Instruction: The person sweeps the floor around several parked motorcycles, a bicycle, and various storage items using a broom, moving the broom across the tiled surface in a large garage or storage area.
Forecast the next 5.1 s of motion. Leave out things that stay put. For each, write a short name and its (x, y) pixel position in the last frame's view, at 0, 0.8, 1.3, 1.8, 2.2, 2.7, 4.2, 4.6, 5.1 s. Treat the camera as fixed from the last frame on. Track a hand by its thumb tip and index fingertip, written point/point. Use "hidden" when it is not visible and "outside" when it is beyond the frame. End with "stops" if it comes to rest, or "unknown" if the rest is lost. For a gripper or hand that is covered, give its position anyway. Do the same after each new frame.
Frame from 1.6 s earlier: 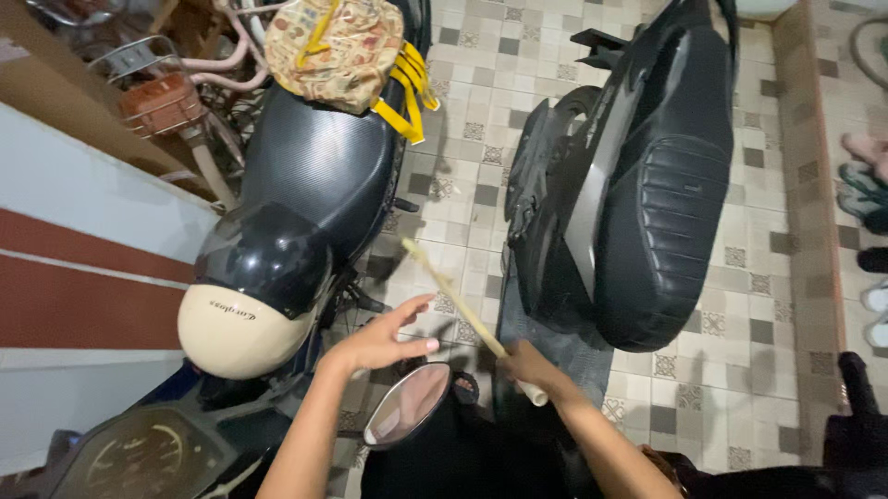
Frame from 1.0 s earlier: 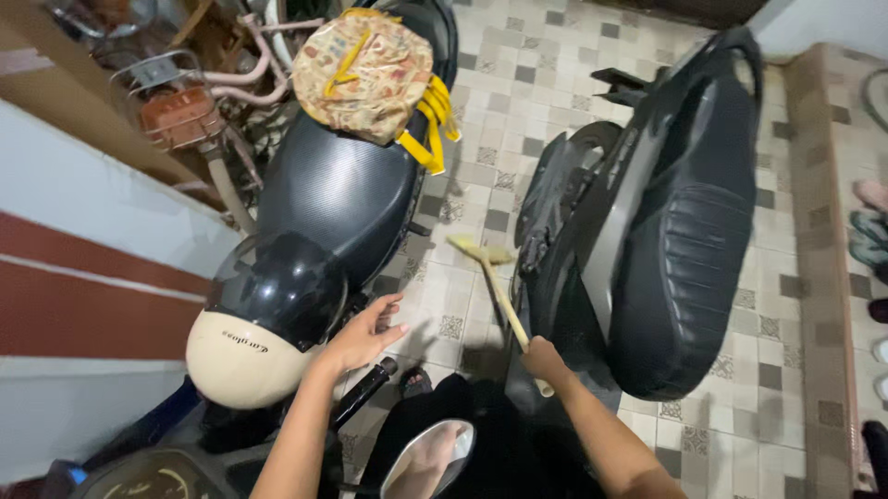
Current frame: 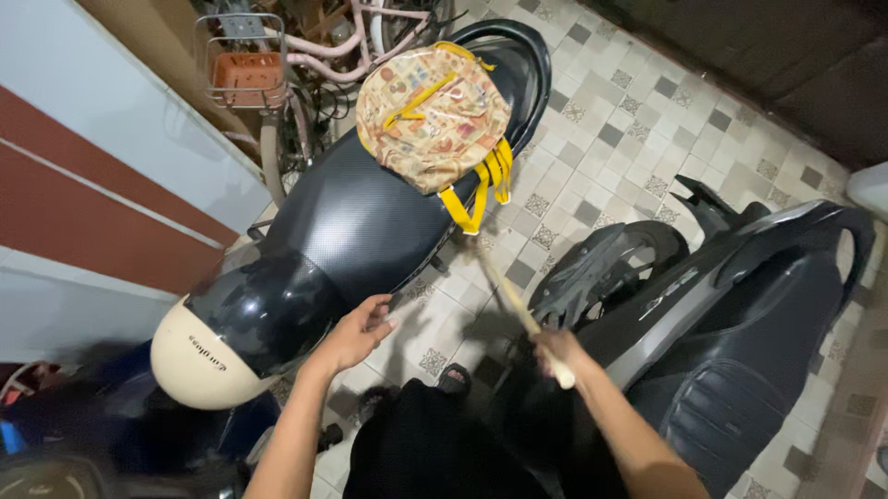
yellow broom with cream handle: (512, 298) (482, 349) (542, 258) (546, 302) (562, 226) (557, 201) (576, 171) (613, 95) (611, 169)
left hand: (393, 327)/(389, 301) (471, 297)/(467, 274) (467, 291)/(463, 271) (471, 262)/(467, 244) (481, 177)/(488, 161) (525, 93)/(537, 85) (557, 61)/(558, 30) (559, 58)/(563, 19) (556, 71)/(564, 24)
right hand: (534, 336)/(533, 346) (528, 367)/(519, 377) (553, 304)/(555, 312) (571, 334)/(578, 344) (569, 280)/(569, 288) (568, 232)/(569, 241) (604, 178)/(602, 186) (642, 130)/(635, 141) (653, 186)/(646, 194)

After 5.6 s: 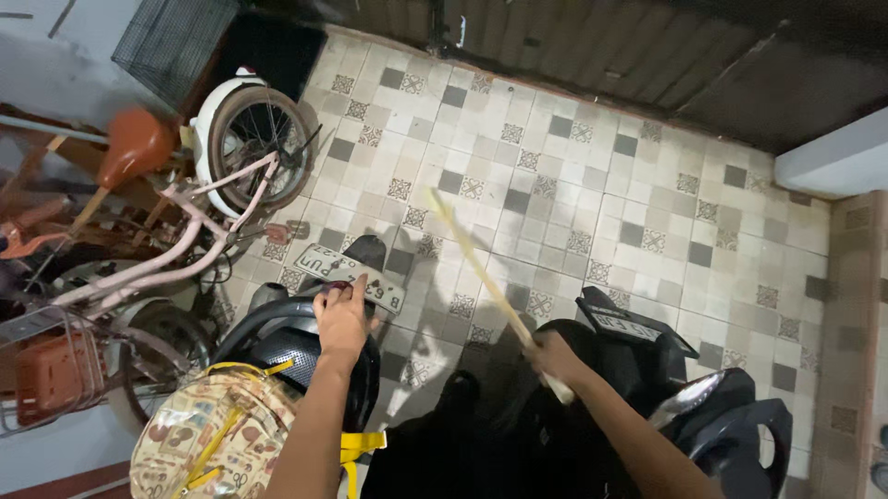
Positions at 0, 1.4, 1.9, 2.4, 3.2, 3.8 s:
yellow broom with cream handle: (488, 283) (508, 204) (376, 189) (340, 189) (241, 249) (367, 106)
left hand: (375, 322)/(363, 274) (389, 266)/(380, 259) (347, 261)/(332, 246) (307, 281)/(288, 276) (273, 270)/(264, 272) (280, 267)/(273, 271)
right hand: (523, 350)/(527, 358) (523, 230)/(518, 234) (449, 205)/(436, 215) (369, 170)/(374, 172) (286, 211)/(289, 234) (394, 114)/(398, 121)

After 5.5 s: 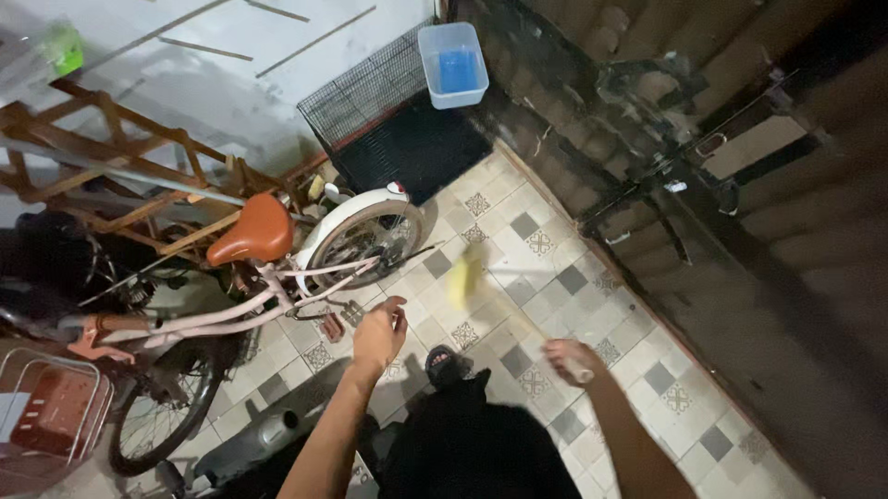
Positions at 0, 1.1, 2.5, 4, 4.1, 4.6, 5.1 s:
yellow broom with cream handle: (513, 310) (549, 183) (589, 256) (671, 328) (682, 332) (584, 323) (693, 392)
left hand: (402, 319)/(404, 302) (446, 210)/(448, 195) (464, 187)/(475, 180) (549, 248)/(559, 239) (557, 255)/(568, 244) (583, 274)/(597, 265) (609, 303)/(618, 293)
right hand: (543, 340)/(538, 346) (579, 216)/(576, 225) (578, 300)/(572, 296) (656, 356)/(646, 354) (653, 368)/(643, 364) (598, 376)/(588, 373) (661, 436)/(654, 443)

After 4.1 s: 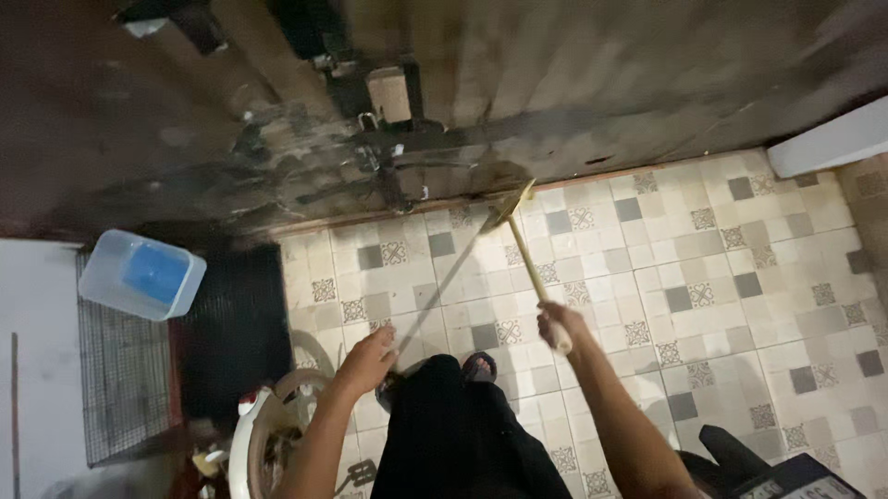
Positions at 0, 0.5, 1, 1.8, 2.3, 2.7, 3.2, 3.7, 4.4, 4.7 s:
yellow broom with cream handle: (527, 258) (475, 337) (580, 276) (603, 297) (652, 256) (647, 267) (688, 258) (721, 213) (878, 313) (796, 216)
left hand: (396, 350)/(393, 326) (427, 333)/(427, 308) (466, 328)/(463, 305) (534, 226)/(541, 211) (534, 194)/(542, 184) (535, 187)/(542, 176) (576, 184)/(585, 173) (629, 164)/(631, 150) (715, 166)/(715, 153) (733, 164)/(731, 152)
right hand: (543, 307)/(537, 309) (525, 360)/(520, 361) (601, 333)/(604, 340) (593, 315)/(588, 315) (625, 312)/(619, 314) (611, 278)/(614, 276) (663, 299)/(654, 300) (704, 230)/(697, 233) (809, 311)/(800, 316) (780, 229)/(774, 231)

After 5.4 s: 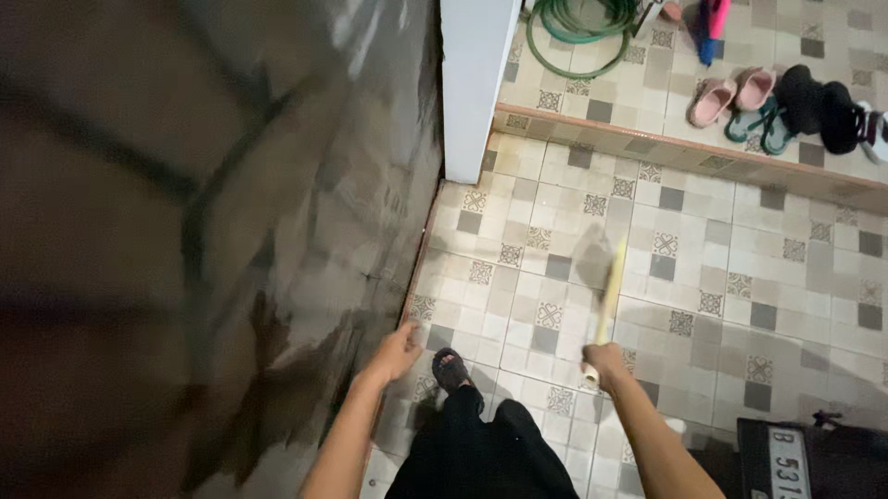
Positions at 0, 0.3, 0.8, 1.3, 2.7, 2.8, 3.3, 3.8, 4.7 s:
yellow broom with cream handle: (608, 308) (477, 295) (602, 259) (494, 241) (500, 286) (528, 276) (694, 175) (739, 50) outside
left hand: (421, 349)/(418, 325) (424, 317)/(420, 297) (418, 298)/(415, 279) (413, 298)/(409, 281) (480, 253)/(471, 236) (509, 243)/(502, 226) (704, 200)/(712, 170) (785, 36)/(806, 7) outside
right hand: (576, 350)/(576, 357) (497, 326)/(491, 331) (572, 292)/(573, 297) (507, 281)/(509, 284) (542, 289)/(541, 297) (571, 275)/(569, 280) (740, 168)/(731, 171) outside outside

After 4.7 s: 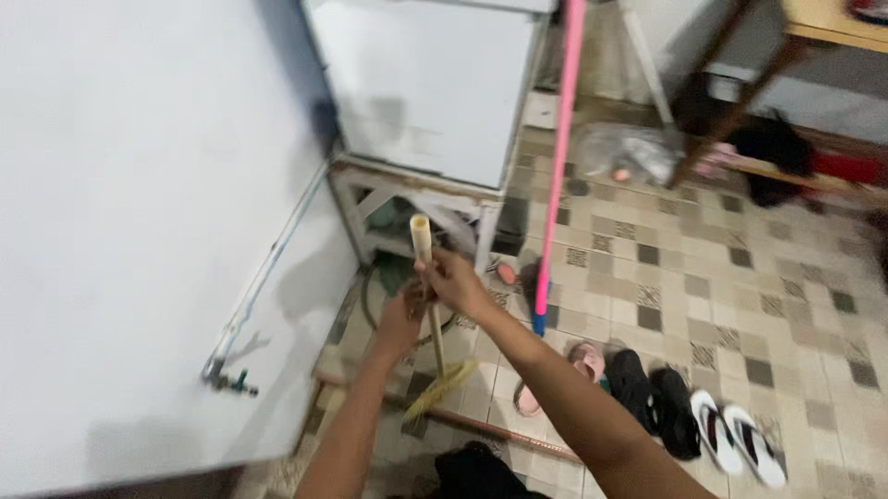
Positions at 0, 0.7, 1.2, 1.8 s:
yellow broom with cream handle: (431, 312) (369, 266) (326, 271) (326, 271)
left hand: (423, 307)/(421, 286) (310, 332)/(296, 315) (376, 332)/(372, 310) (567, 410)/(576, 396)
right hand: (418, 266)/(419, 270) (336, 210)/(335, 211) (302, 436)/(288, 414) (535, 386)/(528, 384)

